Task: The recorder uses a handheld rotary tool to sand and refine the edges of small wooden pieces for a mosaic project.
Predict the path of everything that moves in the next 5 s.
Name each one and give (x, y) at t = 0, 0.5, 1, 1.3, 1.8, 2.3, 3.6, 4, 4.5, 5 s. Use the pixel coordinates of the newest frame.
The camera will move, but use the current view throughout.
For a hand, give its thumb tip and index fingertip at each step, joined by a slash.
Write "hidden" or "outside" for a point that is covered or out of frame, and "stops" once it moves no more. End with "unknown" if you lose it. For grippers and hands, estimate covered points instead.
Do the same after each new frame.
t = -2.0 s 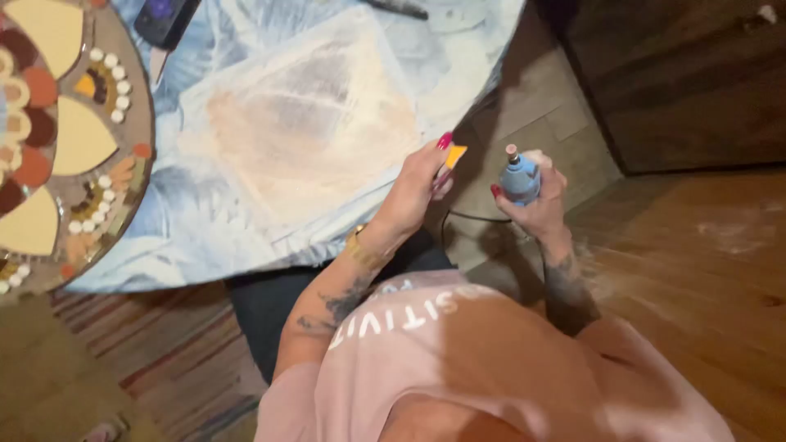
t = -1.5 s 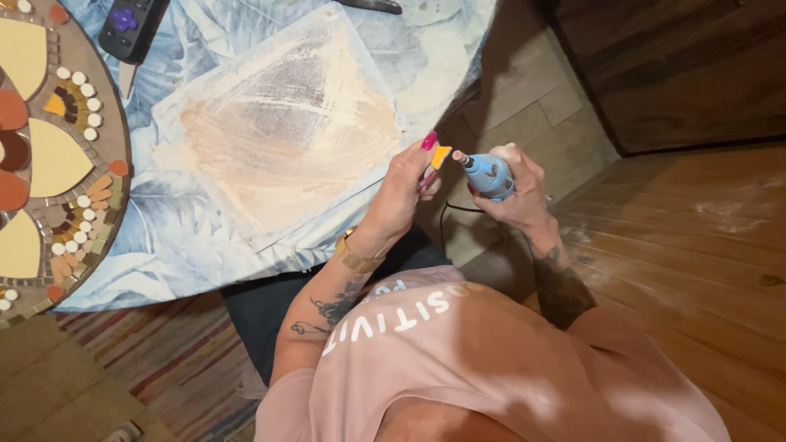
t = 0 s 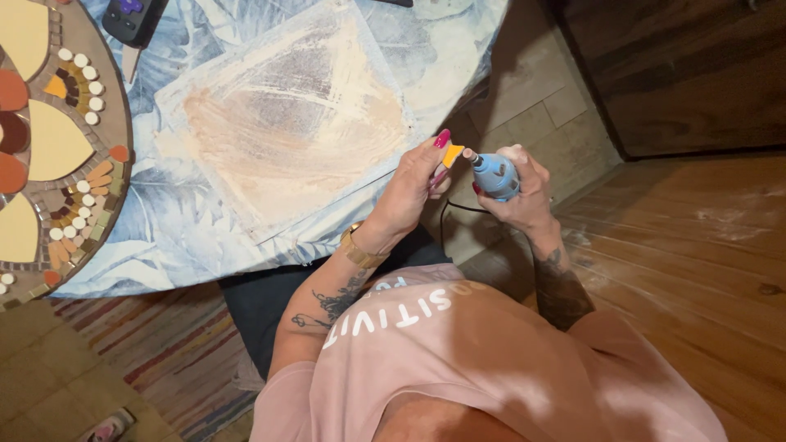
left hand: (442, 134)/(443, 167) (441, 135)/(442, 168) (437, 136)/(452, 162) (441, 135)/(446, 168) (442, 135)/(451, 165) (441, 135)/(456, 161) (440, 137)/(459, 161) (439, 136)/(457, 163) stops

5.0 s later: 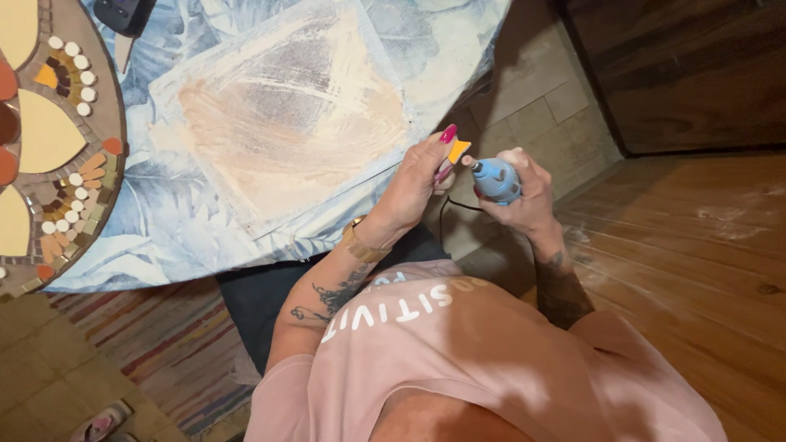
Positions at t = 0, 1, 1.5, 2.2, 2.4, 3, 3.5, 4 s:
small yellow mosaic piece: (459, 150) (462, 165) (464, 163) (460, 161) (462, 163) (441, 149) (438, 160) (438, 162)
blue corded rotary tool: (496, 179) (519, 167) (499, 181) (489, 188) (523, 174) (518, 172) (492, 177) (484, 175)
left hand: (447, 131)/(458, 163) (447, 145)/(448, 182) (451, 142)/(448, 186) (450, 139)/(454, 182) (454, 146)/(446, 184) (430, 138)/(416, 137) (427, 132)/(430, 118) (430, 127)/(432, 113)
right hand: (472, 196)/(496, 161) (483, 179)/(514, 155) (468, 192)/(491, 164) (465, 204)/(486, 171) (487, 190)/(505, 170) (480, 191)/(496, 167) (466, 188)/(487, 159) (462, 187)/(477, 159)

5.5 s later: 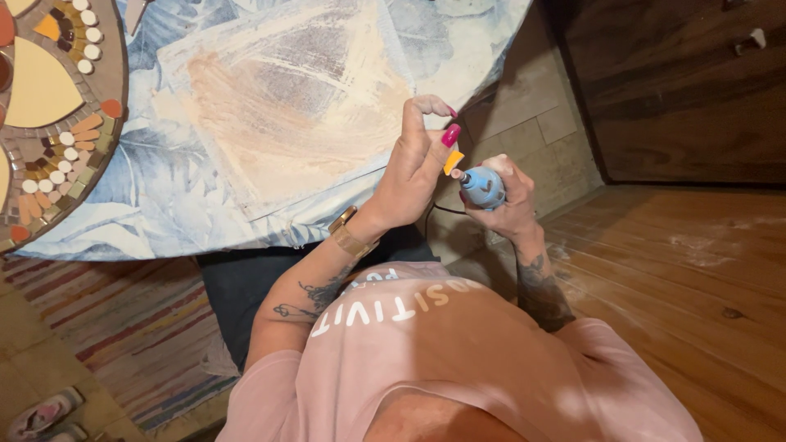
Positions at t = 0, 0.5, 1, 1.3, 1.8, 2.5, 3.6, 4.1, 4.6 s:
small yellow mosaic piece: (453, 161) (452, 161) (453, 161) (453, 162) (453, 163) (452, 164) (454, 161) (407, 151) (423, 166)
blue corded rotary tool: (483, 188) (481, 188) (482, 189) (483, 189) (483, 188) (484, 190) (483, 186) (450, 138) (462, 169)
left hand: (445, 129)/(449, 111) (442, 127)/(449, 109) (445, 129)/(450, 111) (443, 130)/(447, 112) (448, 132)/(452, 114) (443, 132)/(448, 115) (447, 128)/(451, 111) (392, 137)/(398, 110) (408, 152)/(416, 124)
right hand: (464, 194)/(479, 172) (462, 196)/(476, 173) (463, 197)/(478, 173) (464, 197)/(477, 175) (464, 197)/(479, 173) (460, 198)/(479, 175) (460, 197)/(480, 169) (442, 171)/(434, 148) (435, 205)/(439, 164)

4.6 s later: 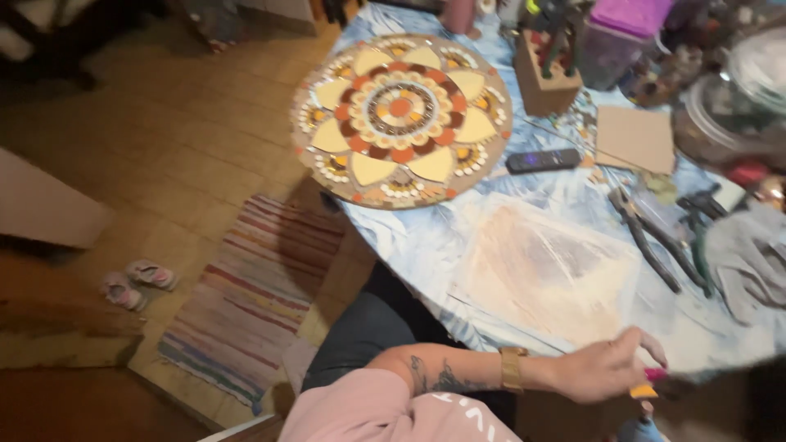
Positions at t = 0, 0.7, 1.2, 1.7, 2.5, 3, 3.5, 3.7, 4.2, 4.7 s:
small yellow mosaic piece: (642, 392) (681, 395) stops
blue corded rotary tool: (646, 431) outside outside outside outside outside stops
left hand: (641, 372)/(654, 361) (692, 368)/(698, 360) (685, 368)/(691, 363) (682, 371)/(689, 364) (687, 369)/(696, 363) stops
right hand: (595, 437)/(624, 408) (640, 436)/(677, 433) (638, 433)/(675, 432) (634, 432)/(674, 432) (634, 436)/(673, 432) (646, 438)/(681, 435) (646, 435)/(684, 434) (646, 436)/(680, 434) (645, 435)/(683, 436) (647, 433)/(686, 436)

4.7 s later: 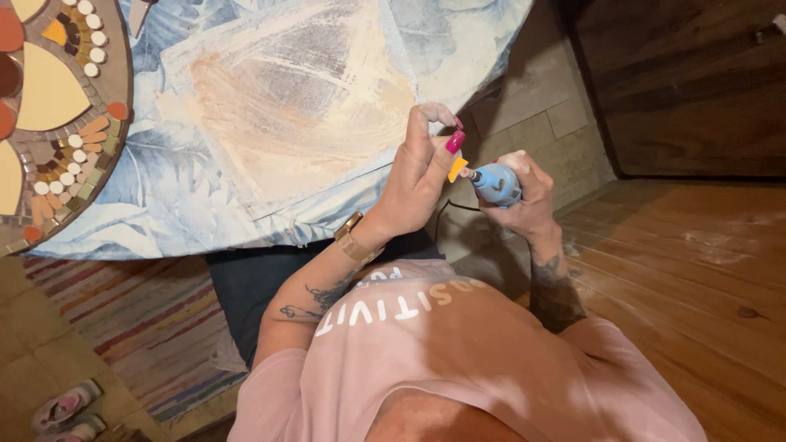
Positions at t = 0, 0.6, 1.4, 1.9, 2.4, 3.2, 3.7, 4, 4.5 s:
small yellow mosaic piece: (457, 168) (462, 169) (463, 172) (462, 169) (460, 169) (465, 188) (463, 169) (464, 175) (453, 179)
blue corded rotary tool: (496, 184) (501, 185) (504, 183) (498, 187) (499, 185) (516, 175) (539, 132) (542, 135) (496, 184)
left hand: (450, 135)/(454, 119) (459, 135)/(461, 122) (456, 134)/(461, 120) (458, 135)/(460, 119) (456, 135)/(457, 122) (462, 164)/(453, 151) (456, 147)/(462, 156) (450, 150)/(450, 133) (442, 152)/(440, 139)
right hand: (469, 191)/(494, 169) (473, 191)/(500, 167) (478, 191)/(502, 167) (472, 195)/(496, 173) (470, 195)/(498, 170) (483, 184)/(512, 167) (542, 185)/(525, 112) (530, 186)/(520, 117) (466, 195)/(487, 169)

